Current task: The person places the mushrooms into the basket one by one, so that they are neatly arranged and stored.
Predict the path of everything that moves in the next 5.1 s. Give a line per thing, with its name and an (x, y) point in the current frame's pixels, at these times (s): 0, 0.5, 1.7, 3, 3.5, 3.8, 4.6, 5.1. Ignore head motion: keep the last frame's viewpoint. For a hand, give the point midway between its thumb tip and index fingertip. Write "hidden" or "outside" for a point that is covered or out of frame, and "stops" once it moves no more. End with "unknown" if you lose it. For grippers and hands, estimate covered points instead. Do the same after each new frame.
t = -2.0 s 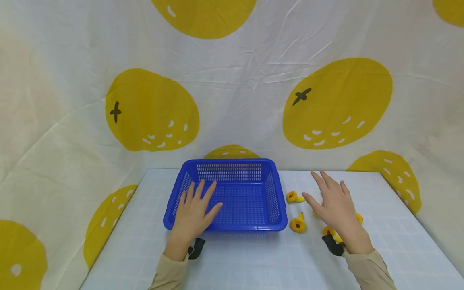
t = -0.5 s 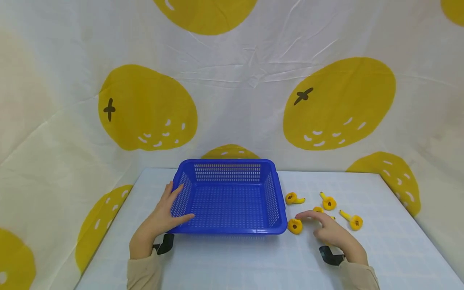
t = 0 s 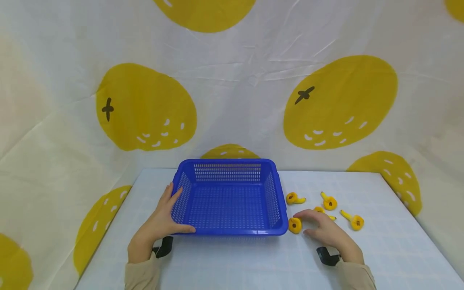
yellow chanterelle mushroom: (295, 225) (294, 224) (293, 230) (301, 212) (299, 188) (287, 179) (252, 167) (229, 173)
right hand: (299, 227) (295, 226) (291, 233) (298, 202) (300, 182) (288, 173) (250, 163) (227, 169)

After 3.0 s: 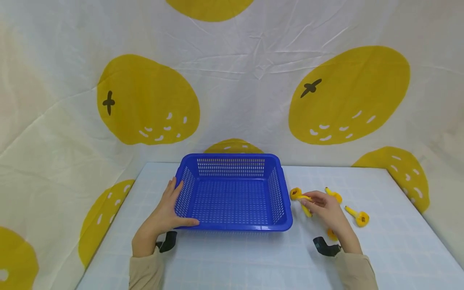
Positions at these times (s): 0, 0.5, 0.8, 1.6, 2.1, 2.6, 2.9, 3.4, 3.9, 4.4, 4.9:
yellow chanterelle mushroom: (305, 208) (304, 184) (292, 175) (255, 163) (232, 169) (217, 176) (214, 181) (215, 187) (216, 189) (209, 190) (210, 188)
right hand: (302, 199) (304, 178) (292, 169) (254, 159) (230, 164) (215, 174) (213, 179) (215, 185) (213, 185) (212, 183) (205, 189)

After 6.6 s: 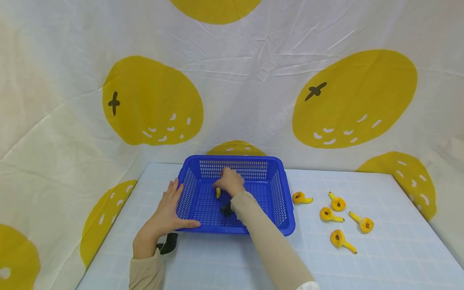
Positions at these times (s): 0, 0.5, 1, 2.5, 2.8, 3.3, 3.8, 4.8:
yellow chanterelle mushroom: (302, 198) (302, 198) (302, 198) (302, 198) (298, 198) (302, 200) (302, 198) (303, 175)
right hand: (216, 183) (224, 171) (257, 160) (289, 197) (294, 200) (299, 205) (298, 200) (297, 170)

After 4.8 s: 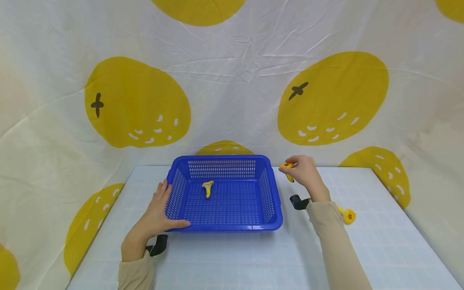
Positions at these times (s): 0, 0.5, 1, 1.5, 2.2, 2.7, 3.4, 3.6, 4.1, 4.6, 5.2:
yellow chanterelle mushroom: (288, 171) (267, 161) (242, 171) (231, 176) (224, 191) (221, 190) (223, 188) stops
right hand: (283, 167) (262, 155) (236, 166) (225, 171) (220, 187) (220, 189) (223, 187) (224, 187) (223, 187) (219, 181) (227, 163)

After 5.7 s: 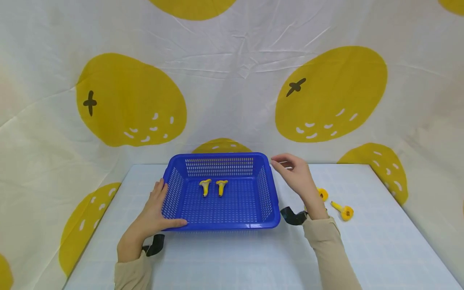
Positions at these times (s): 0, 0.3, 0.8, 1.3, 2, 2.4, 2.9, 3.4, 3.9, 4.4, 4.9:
yellow chanterelle mushroom: (324, 229) (324, 229) (324, 229) (324, 229) (324, 229) (323, 229) (322, 228) (318, 216) (315, 205) (299, 178) (274, 165)
right hand: (272, 161) (298, 171) (315, 192) (323, 216) (323, 224) (320, 227) (320, 227) (315, 213) (313, 199) (298, 171) (272, 158)

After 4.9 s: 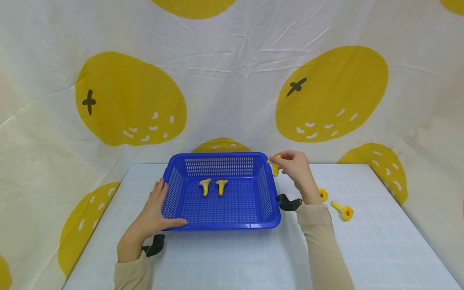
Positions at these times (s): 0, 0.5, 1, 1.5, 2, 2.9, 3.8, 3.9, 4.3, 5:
yellow chanterelle mushroom: (275, 164) (247, 166) (240, 173) (239, 182) (238, 186) stops
right hand: (273, 157) (244, 162) (236, 169) (237, 179) (236, 183) (235, 183) (234, 183) (234, 183) (236, 183) (233, 172)

